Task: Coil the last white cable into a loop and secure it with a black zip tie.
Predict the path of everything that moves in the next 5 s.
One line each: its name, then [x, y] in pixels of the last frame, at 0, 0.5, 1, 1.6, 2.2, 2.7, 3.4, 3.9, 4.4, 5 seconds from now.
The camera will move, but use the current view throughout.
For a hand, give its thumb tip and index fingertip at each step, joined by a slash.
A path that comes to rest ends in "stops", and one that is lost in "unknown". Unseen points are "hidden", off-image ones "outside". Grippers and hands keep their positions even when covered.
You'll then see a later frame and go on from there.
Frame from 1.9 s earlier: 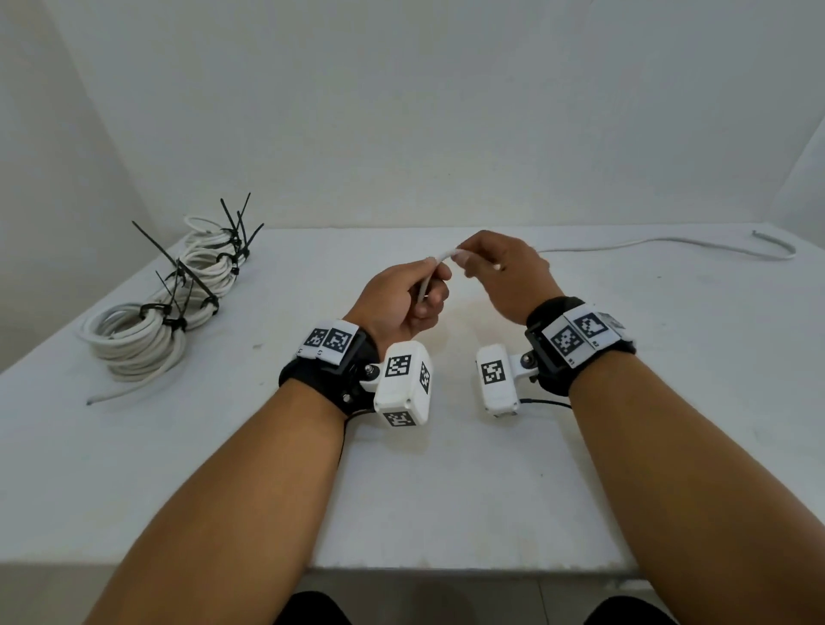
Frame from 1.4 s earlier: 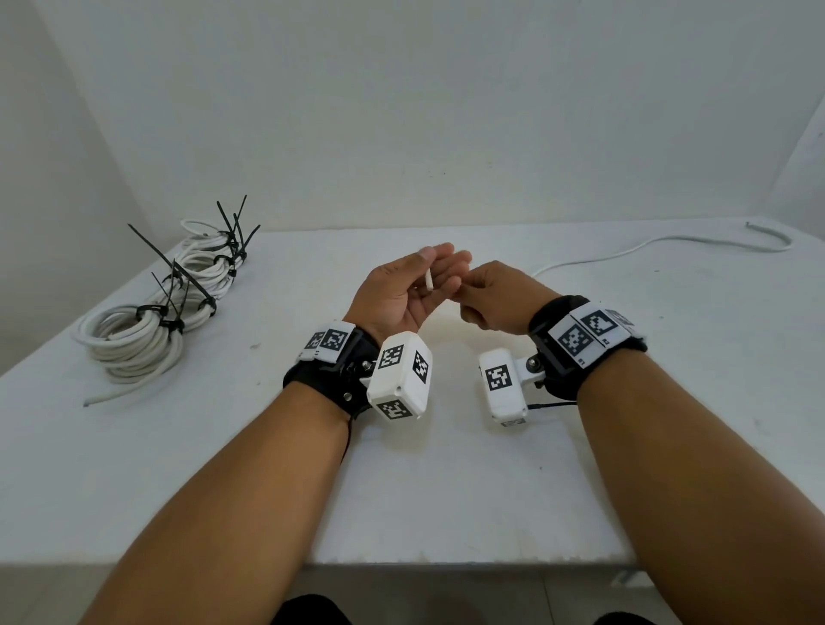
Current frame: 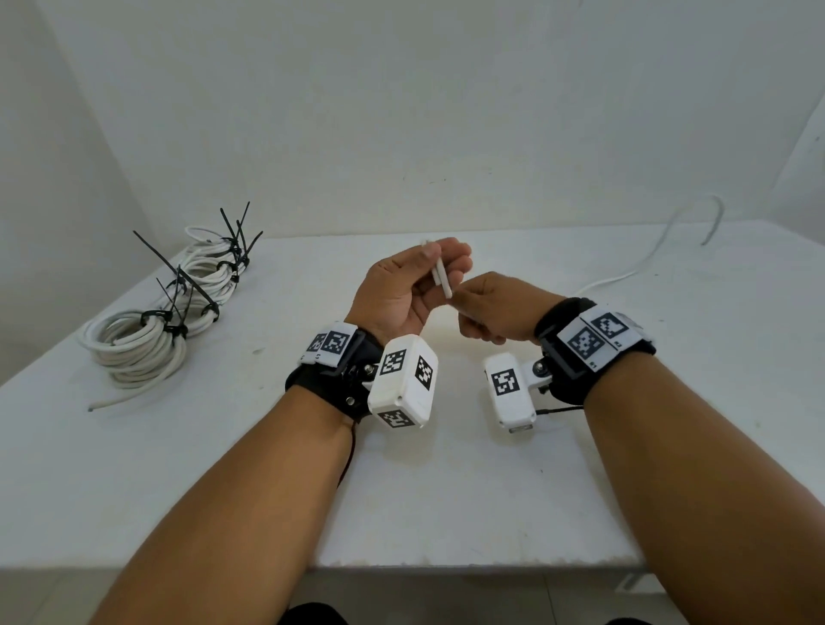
white cable: [441, 273] [443, 306] [440, 297] [422, 278] [432, 302] [429, 261] [440, 316] [417, 302] [428, 267] [438, 320]
left hand: [434, 249]/[457, 251] [438, 291]/[448, 319] [437, 267]/[470, 291] [414, 262]/[438, 266] [432, 275]/[460, 308] [416, 243]/[448, 240] [438, 306]/[444, 330] [417, 265]/[426, 308] [427, 258]/[444, 252] [439, 293]/[447, 328]
right hand: [437, 291]/[448, 329] [447, 307]/[461, 302] [466, 258]/[458, 276] [434, 330]/[427, 334] [457, 272]/[468, 275] [437, 287]/[442, 325] [441, 325]/[458, 319] [472, 262]/[479, 274] [445, 326]/[430, 322] [440, 305]/[449, 304]

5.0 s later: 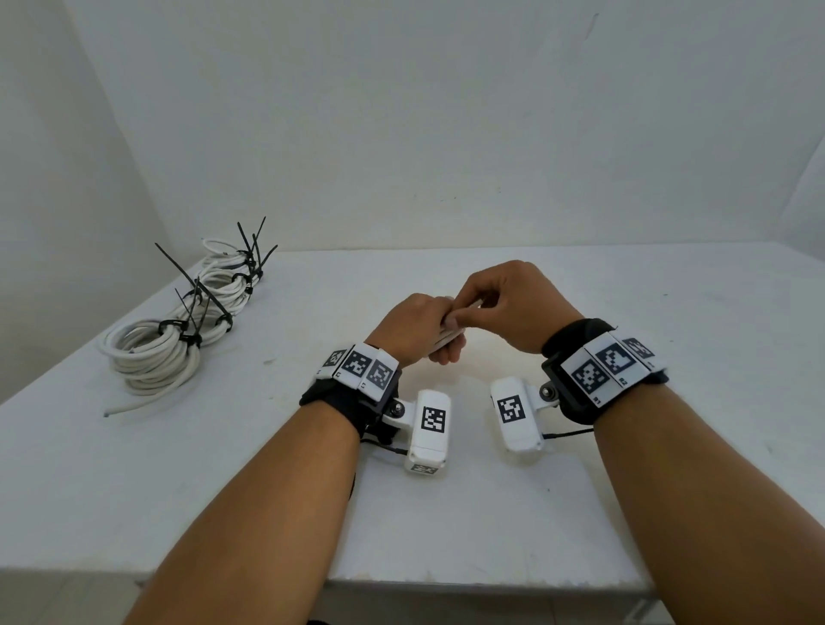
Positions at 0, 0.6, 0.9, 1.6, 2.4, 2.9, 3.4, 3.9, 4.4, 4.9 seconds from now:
white cable: [446, 335] [436, 323] [447, 319] [464, 333] [713, 359] [573, 325] [477, 339] [466, 333] [456, 317] [457, 340]
black zip tie: hidden hidden hidden outside outside [704, 280] [511, 276] [464, 284] [440, 281] [460, 305]
left hand: [448, 308]/[455, 343] [437, 272]/[452, 317] [437, 274]/[447, 294] [465, 287]/[443, 302] [714, 313]/[687, 325] [576, 283]/[552, 292] [487, 302]/[464, 312] [472, 290]/[466, 302] [445, 291]/[451, 305] [450, 307]/[447, 317]
right hand: [449, 320]/[458, 320] [453, 317]/[440, 285] [456, 300]/[449, 277] [490, 306]/[502, 337] outside [631, 313]/[629, 308] [490, 308]/[485, 308] [475, 301]/[469, 312] [454, 343]/[449, 314] [463, 305]/[460, 300]

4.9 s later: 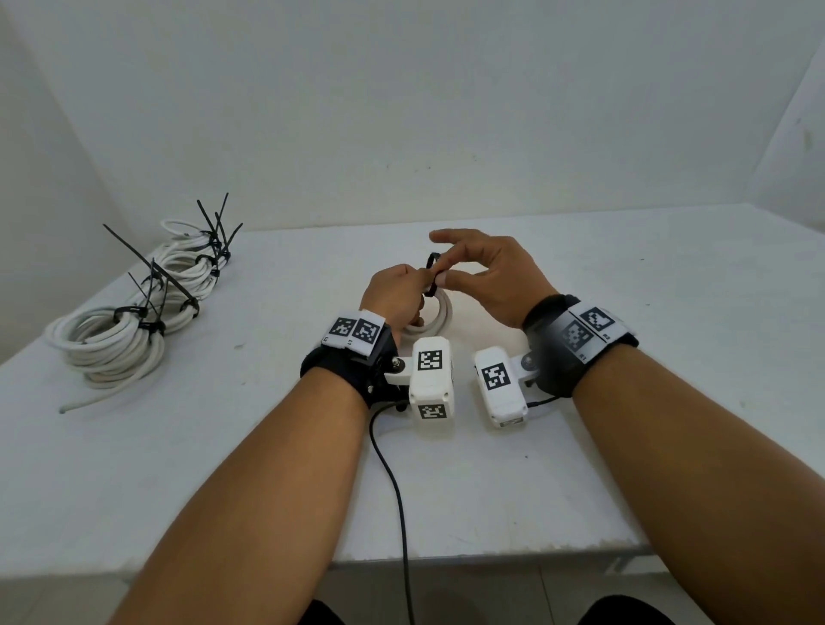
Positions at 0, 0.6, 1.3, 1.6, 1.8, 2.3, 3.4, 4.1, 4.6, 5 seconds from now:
white cable: [436, 313] [439, 312] [443, 304] [443, 296] [442, 296] [432, 287] [454, 321] [469, 324] [401, 280] [272, 225]
black zip tie: [432, 272] [448, 275] [458, 275] [467, 273] [465, 272] [447, 266] [465, 267] [485, 261] [404, 219] [269, 186]
left hand: [427, 280]/[424, 291] [439, 274]/[438, 284] [446, 262]/[447, 266] [448, 260]/[448, 269] [449, 259]/[452, 266] [440, 250]/[443, 258] [457, 271]/[474, 288] [477, 275]/[491, 304] [388, 245]/[402, 256] [282, 224]/[260, 226]
right hand: [440, 277]/[436, 271] [450, 263]/[455, 253] [459, 266]/[450, 260] [465, 255]/[465, 246] [464, 257]/[474, 245] [443, 255]/[455, 253] [455, 251]/[454, 278] [470, 244]/[467, 265] [450, 263]/[457, 264] [421, 315]/[456, 278]

